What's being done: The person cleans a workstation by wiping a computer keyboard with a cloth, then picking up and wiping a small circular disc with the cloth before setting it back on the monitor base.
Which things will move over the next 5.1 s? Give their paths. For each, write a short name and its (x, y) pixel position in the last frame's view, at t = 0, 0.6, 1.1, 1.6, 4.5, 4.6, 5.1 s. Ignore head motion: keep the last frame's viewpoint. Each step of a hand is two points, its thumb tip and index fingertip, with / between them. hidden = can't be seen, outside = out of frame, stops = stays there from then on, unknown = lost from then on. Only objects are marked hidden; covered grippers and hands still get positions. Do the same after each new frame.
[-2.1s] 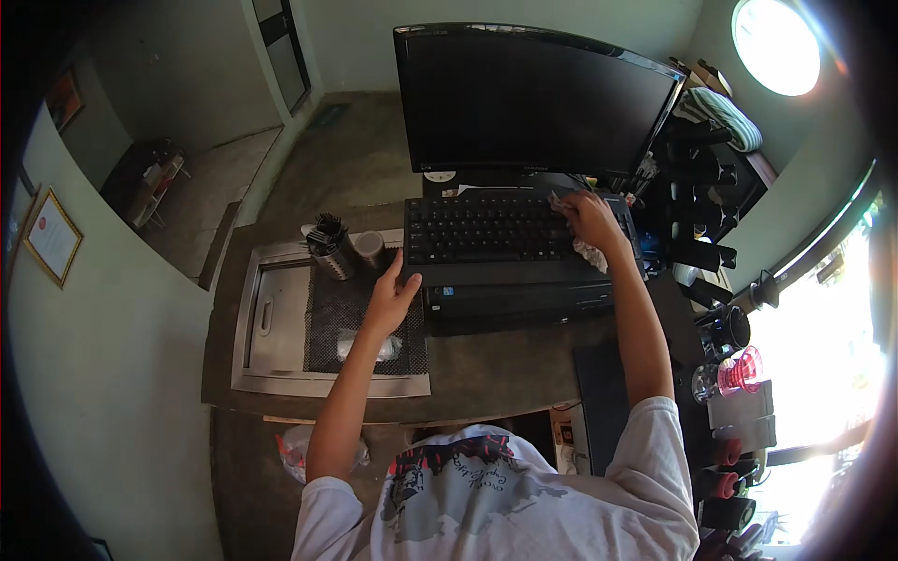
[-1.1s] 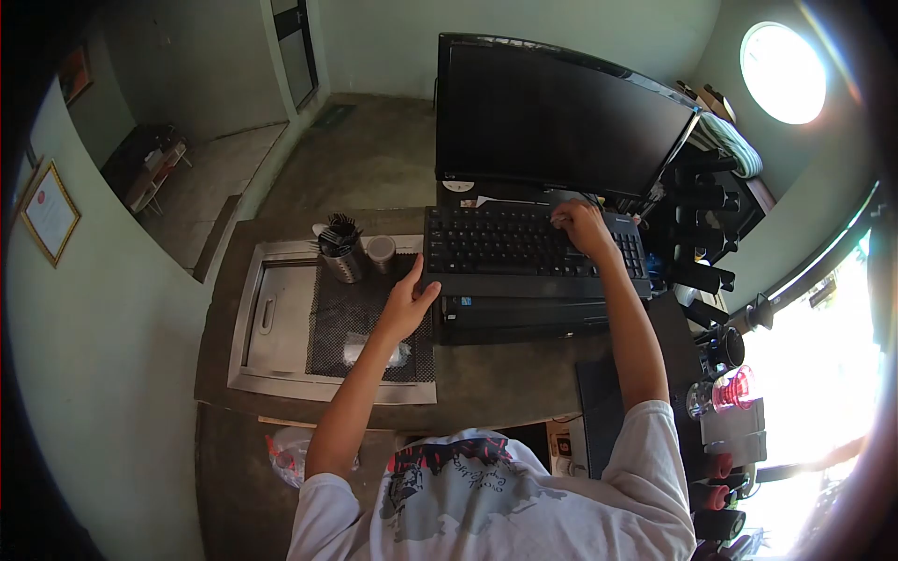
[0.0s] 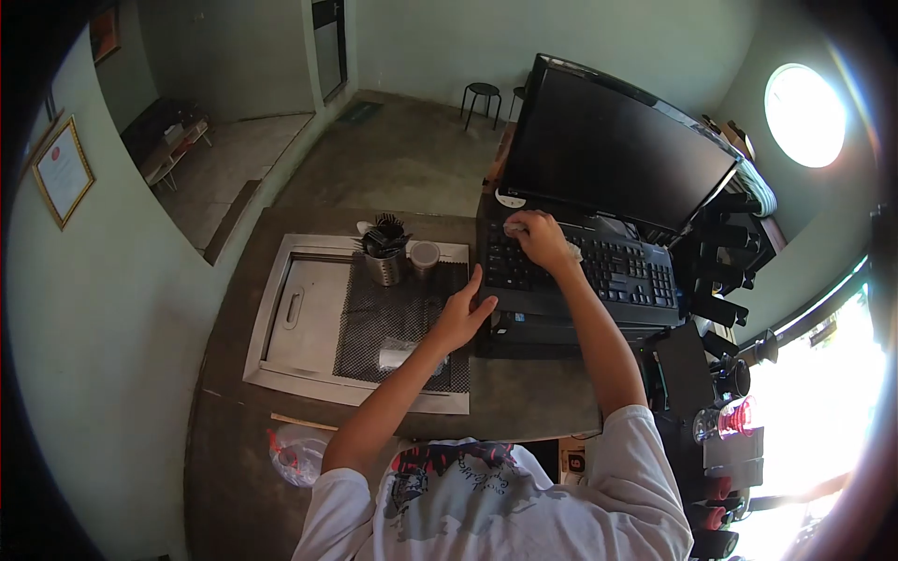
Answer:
small crumpled cloth: (519, 229) (499, 211) (485, 232) (486, 301) (491, 230) (480, 227) (482, 225)
left hand: (497, 298)/(476, 262) (497, 298)/(476, 261) (494, 299)/(475, 264) (472, 305)/(453, 275) (471, 253)/(492, 238) stops
right hand: (512, 231)/(509, 224) (501, 211)/(496, 203) (490, 236)/(479, 230) (480, 299)/(472, 293) (571, 303)/(581, 279) (572, 302)/(582, 278) (548, 320)/(578, 277)

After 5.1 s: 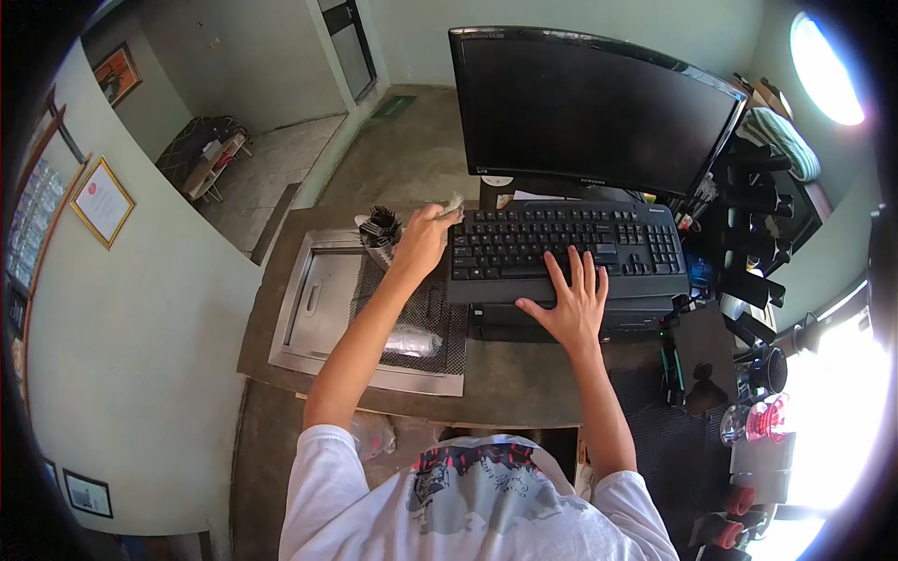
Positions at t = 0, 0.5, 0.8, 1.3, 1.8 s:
left hand: (442, 230)/(459, 214) (440, 222)/(456, 206) (444, 230)/(459, 213) (452, 236)/(467, 220) (447, 252)/(465, 231)

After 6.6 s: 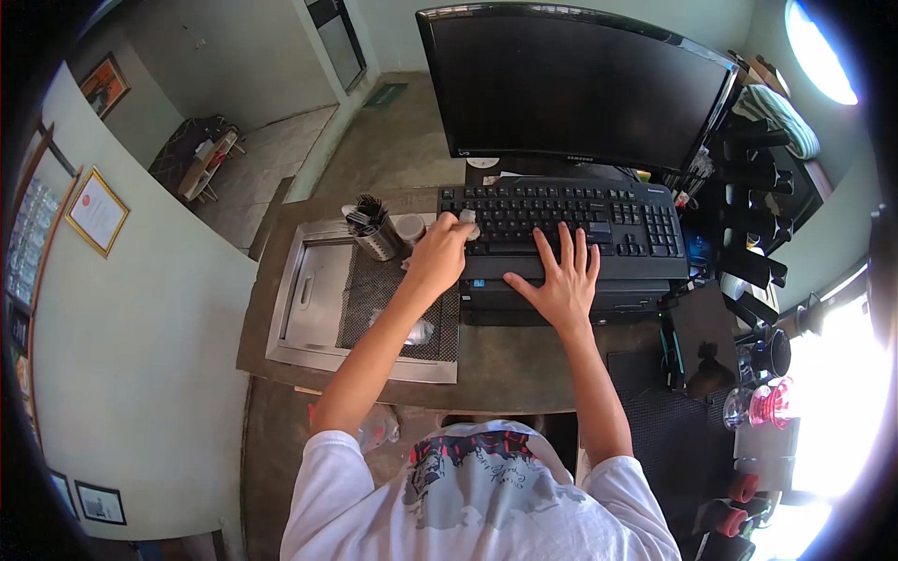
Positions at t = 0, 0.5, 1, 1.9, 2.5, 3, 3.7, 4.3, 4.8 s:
small crumpled cloth: (467, 222) (463, 198) (477, 240) (479, 189) (484, 192) (437, 203) (522, 195) (448, 203) (553, 197)
left hand: (460, 240)/(471, 229) (455, 214)/(463, 200) (467, 260)/(479, 246) (459, 210)/(472, 199) (472, 207)/(480, 202) (429, 214)/(436, 208) (504, 205)/(524, 198) (423, 215)/(444, 208) (528, 201)/(551, 193)

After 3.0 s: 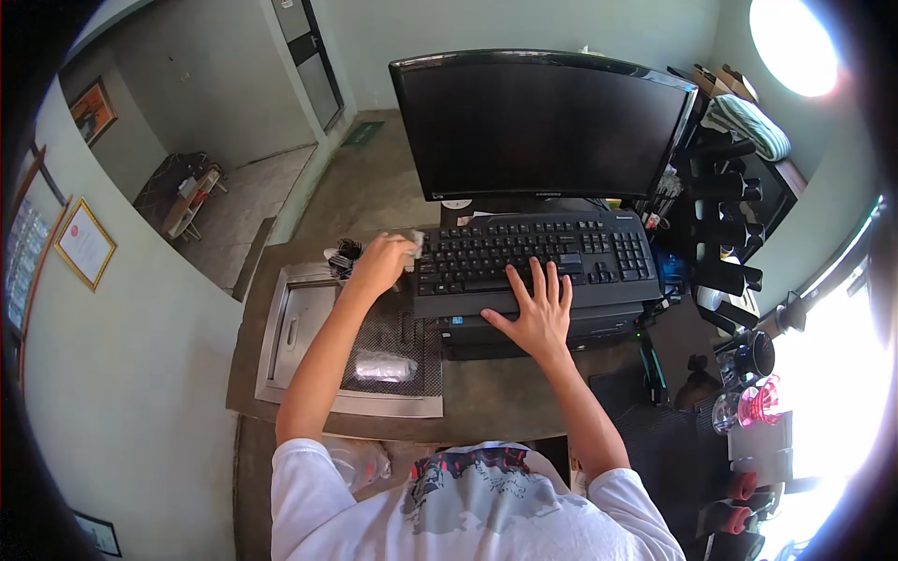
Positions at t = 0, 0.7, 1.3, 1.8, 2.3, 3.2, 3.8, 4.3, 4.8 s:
small crumpled cloth: (414, 245) (494, 234) (424, 245) (523, 233) (557, 234) (539, 238) (498, 241) (451, 243) (427, 254)
left hand: (406, 256)/(413, 250) (478, 244)/(496, 236) (401, 258)/(421, 249) (500, 239)/(521, 229) (541, 244)/(557, 237) (521, 247)/(533, 242) (479, 248)/(495, 242) (430, 253)/(449, 246) (407, 269)/(423, 256)

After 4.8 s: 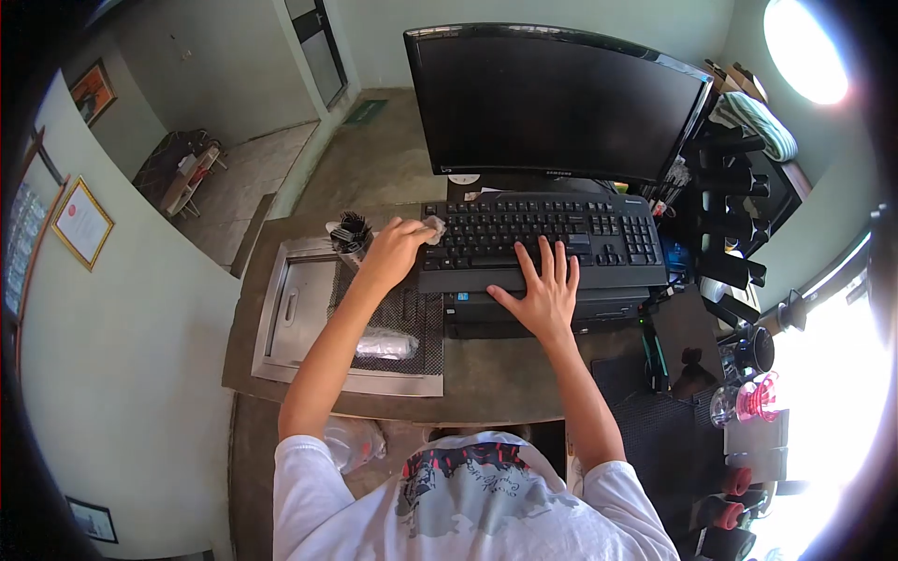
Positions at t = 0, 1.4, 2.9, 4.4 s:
small crumpled cloth: (434, 229) (580, 218) (585, 228) (584, 247)
left hand: (413, 243)/(430, 230) (582, 216)/(585, 211) (584, 230)/(583, 226) (579, 250)/(584, 246)

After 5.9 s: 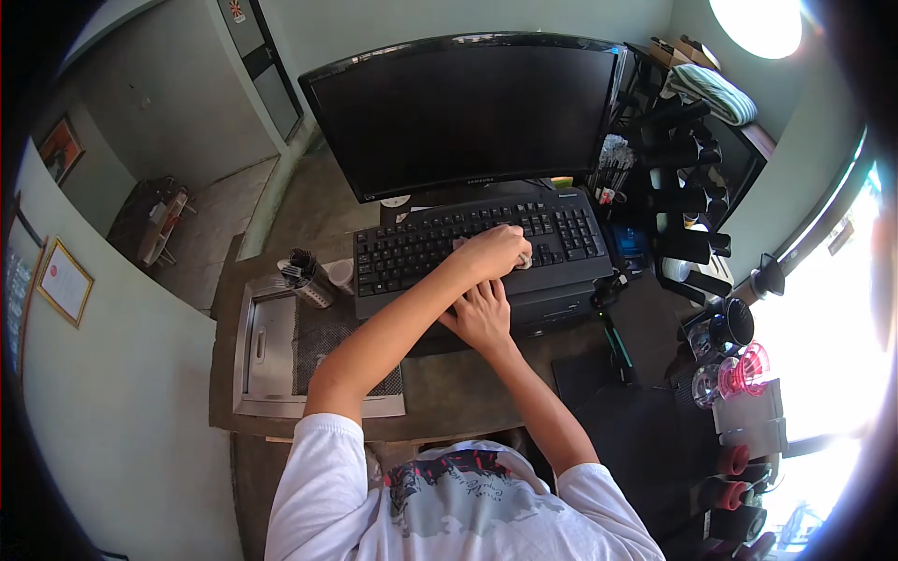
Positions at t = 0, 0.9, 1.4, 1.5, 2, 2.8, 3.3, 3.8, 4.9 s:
small crumpled cloth: (522, 259) (498, 261) (429, 282) (416, 285) (375, 302) (401, 237) (375, 255) (373, 269) (375, 236)
left hand: (518, 261)/(525, 257) (488, 264)/(494, 261) (433, 275)/(442, 271) (419, 278)/(427, 272) (379, 300)/(380, 291) (392, 290)/(373, 261) (381, 293)/(359, 261) (368, 295)/(343, 271) (378, 302)/(356, 280)
right hand: (437, 307)/(448, 276) (437, 304)/(446, 278) (440, 304)/(456, 289) (440, 303)/(455, 288) (423, 311)/(434, 282) (409, 241)/(404, 223) (388, 264)/(376, 257) (390, 281)/(375, 276) (384, 238)/(373, 236)

